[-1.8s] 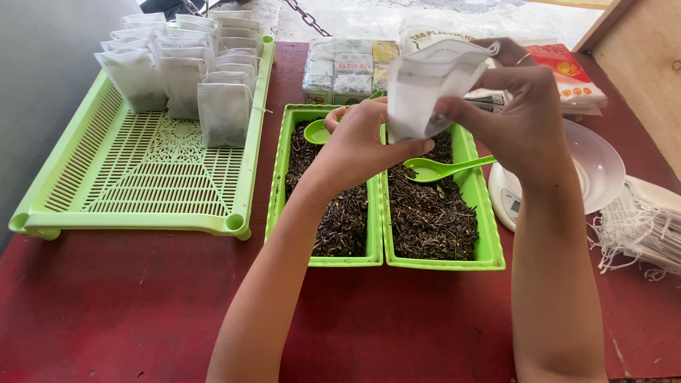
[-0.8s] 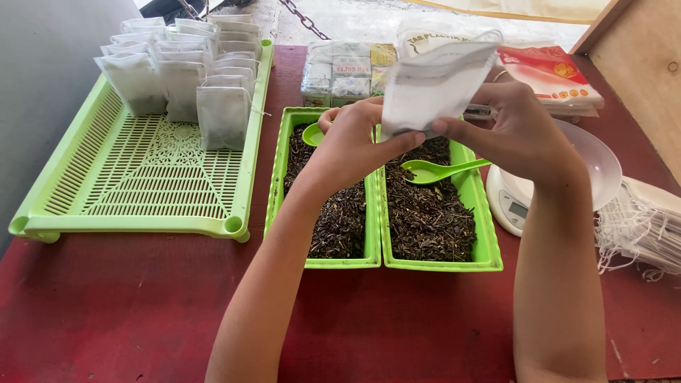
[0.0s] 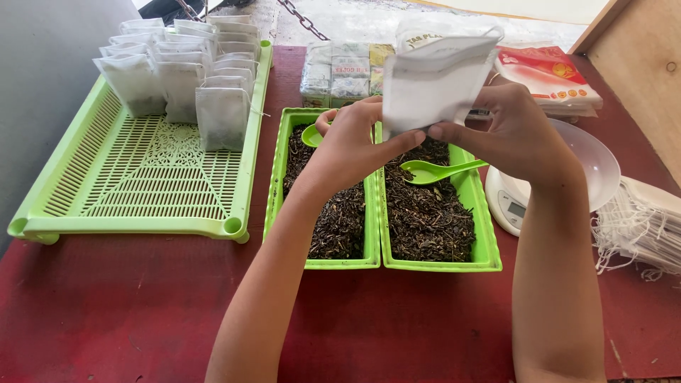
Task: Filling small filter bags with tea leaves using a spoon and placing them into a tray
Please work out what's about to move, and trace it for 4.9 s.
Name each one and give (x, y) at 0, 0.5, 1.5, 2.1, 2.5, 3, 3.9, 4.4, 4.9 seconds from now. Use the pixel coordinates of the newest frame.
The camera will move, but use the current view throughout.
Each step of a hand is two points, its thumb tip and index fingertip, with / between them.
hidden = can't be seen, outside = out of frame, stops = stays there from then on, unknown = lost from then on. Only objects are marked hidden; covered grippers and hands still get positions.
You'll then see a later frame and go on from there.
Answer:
white filter bag with drawstring: (434, 85) (428, 73) (431, 112) (425, 133) (413, 134) (419, 155) (405, 141) (409, 148) (406, 150)
left hand: (423, 134)/(409, 140) (411, 130)/(402, 138) (417, 158)/(409, 152) (419, 129)/(413, 112) (405, 130)/(401, 116) (415, 134)/(407, 107) (401, 123)/(400, 121) (415, 128)/(403, 117) (407, 123)/(404, 122)
right hand: (433, 133)/(426, 116) (438, 125)/(429, 103) (440, 123)/(433, 101) (435, 137)/(432, 126) (445, 126)/(462, 81) (425, 135)/(436, 137) (447, 102)/(434, 115) (428, 131)/(426, 127) (426, 133)/(420, 123)

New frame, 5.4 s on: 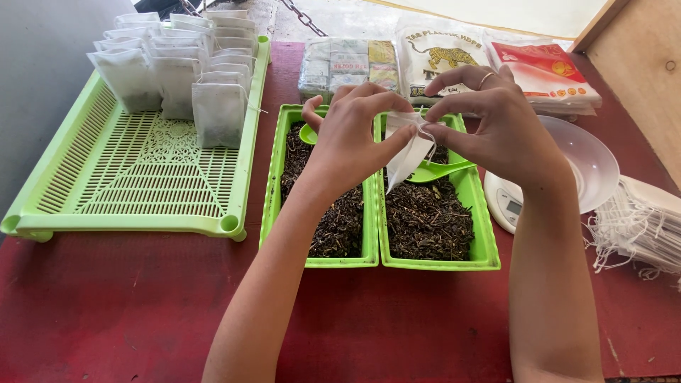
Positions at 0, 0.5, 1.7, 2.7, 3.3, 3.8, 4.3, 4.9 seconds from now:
white filter bag with drawstring: (408, 149) (407, 156) (414, 131) (410, 124) (409, 126) (399, 129) (384, 139) (405, 144)
green plastic spoon: (441, 169) (441, 169) (441, 169) (451, 135) (431, 156) (460, 131) (491, 113) (467, 96)
left hand: (418, 128)/(412, 118) (413, 125)/(408, 128) (404, 173)/(377, 160) (395, 166)/(376, 145) (390, 166)/(375, 143) (375, 166)/(364, 142) (338, 162)/(346, 154) (400, 188)/(368, 178)
right hand: (424, 132)/(429, 134) (424, 133)/(424, 131) (464, 125)/(459, 94) (468, 112)/(475, 113) (447, 130)/(447, 127) (482, 106)/(488, 108) (555, 66)/(549, 63) (523, 64)/(519, 60)

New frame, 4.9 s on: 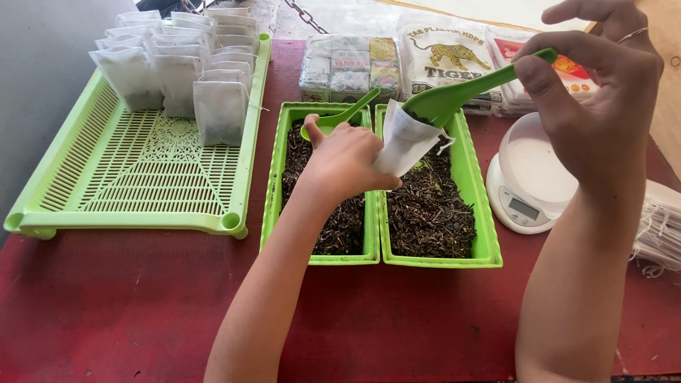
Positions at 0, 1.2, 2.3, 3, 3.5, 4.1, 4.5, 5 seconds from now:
white filter bag with drawstring: (405, 140) (395, 115) (414, 111) (424, 93) (430, 85) (428, 89) (431, 82) (436, 94)
green plastic spoon: (466, 91) (448, 134) (440, 165) stops
left hand: (401, 185)/(368, 175) (400, 152)/(360, 156) (420, 157)/(388, 142) (413, 131)/(400, 137) (411, 134)/(390, 150) (416, 134)/(402, 140) (410, 131)/(393, 151) (425, 137)/(408, 144)
right hand: (523, 59)/(519, 55) (467, 105)/(479, 104) (432, 110)/(431, 109) (426, 137)/(422, 126) (429, 139)/(430, 126) (426, 145)/(426, 139) (430, 141)/(428, 132) (435, 142)/(431, 131)

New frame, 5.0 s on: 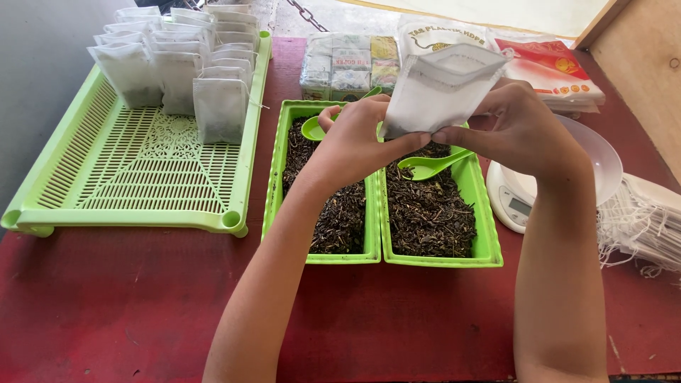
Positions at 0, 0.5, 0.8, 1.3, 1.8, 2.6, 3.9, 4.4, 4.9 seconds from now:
white filter bag with drawstring: (439, 93) (449, 119) (445, 112) (446, 112) (443, 131) (416, 135) (424, 149) (417, 153) (413, 157)
left hand: (429, 136)/(411, 143) (434, 154)/(415, 161) (436, 136)/(418, 145) (429, 132)/(424, 141) (427, 145)/(418, 139) (409, 113)/(409, 110) (425, 126)/(419, 126) (422, 124)/(415, 125) (425, 126)/(420, 128)
right hand: (438, 141)/(434, 130) (432, 135)/(432, 108) (439, 129)/(435, 102) (437, 132)/(432, 111) (449, 117)/(439, 103) (452, 139)/(456, 147) (441, 127)/(451, 123) (445, 126)/(437, 121) (433, 134)/(430, 128)

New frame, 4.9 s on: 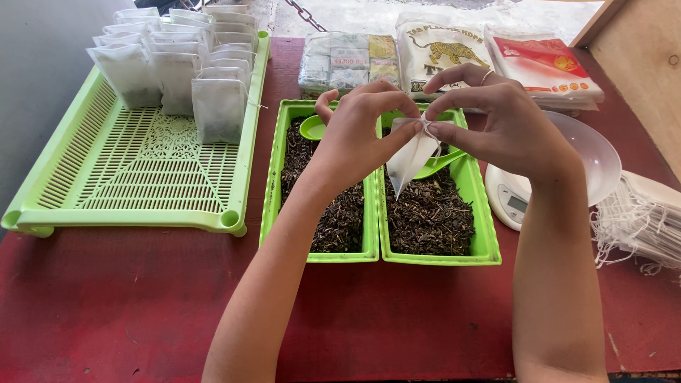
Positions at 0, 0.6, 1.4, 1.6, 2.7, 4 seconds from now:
white filter bag with drawstring: (410, 154) (420, 131) (415, 116) (415, 116) (408, 109) (391, 121)
green plastic spoon: (442, 161) (442, 161) (442, 161) (441, 160) (444, 126) (486, 100)
left hand: (422, 123)/(417, 126) (437, 176)/(412, 154) (413, 159)/(386, 148) (413, 156)/(387, 148) (398, 143)/(378, 131) (359, 149)/(357, 141)
right hand: (430, 132)/(426, 126) (446, 107)/(446, 98) (471, 138)/(476, 125) (473, 149)/(481, 144) (463, 101)/(469, 105) (545, 57)/(545, 59)

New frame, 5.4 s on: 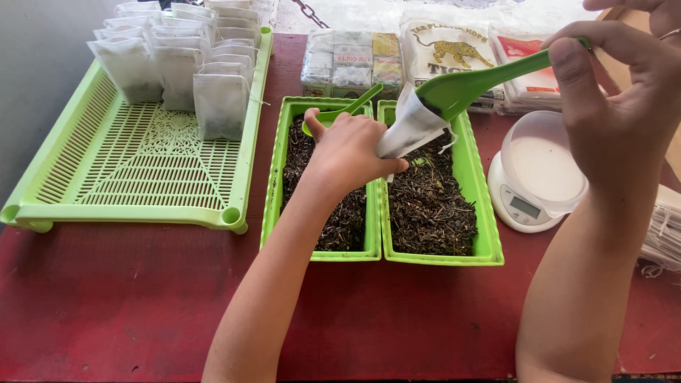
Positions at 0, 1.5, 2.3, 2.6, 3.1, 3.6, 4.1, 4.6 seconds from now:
white filter bag with drawstring: (410, 128) (396, 109) (405, 112) (408, 115) (420, 109) (429, 93) (435, 87) (425, 100)
green plastic spoon: (484, 81) (438, 154) (443, 157) stops
left hand: (408, 166)/(379, 163) (403, 141)/(369, 153) (414, 146)/(377, 153) (427, 156)/(382, 163) (422, 158)/(388, 145) (422, 141)/(398, 139) (424, 144)/(402, 145) (426, 154)/(412, 149)
right hand: (558, 36)/(547, 43) (475, 132)/(493, 157) (422, 134)/(419, 118) (424, 120)/(425, 115) (452, 99)/(452, 96) (468, 88)/(475, 82) (439, 117)/(434, 103) (425, 126)/(421, 101)

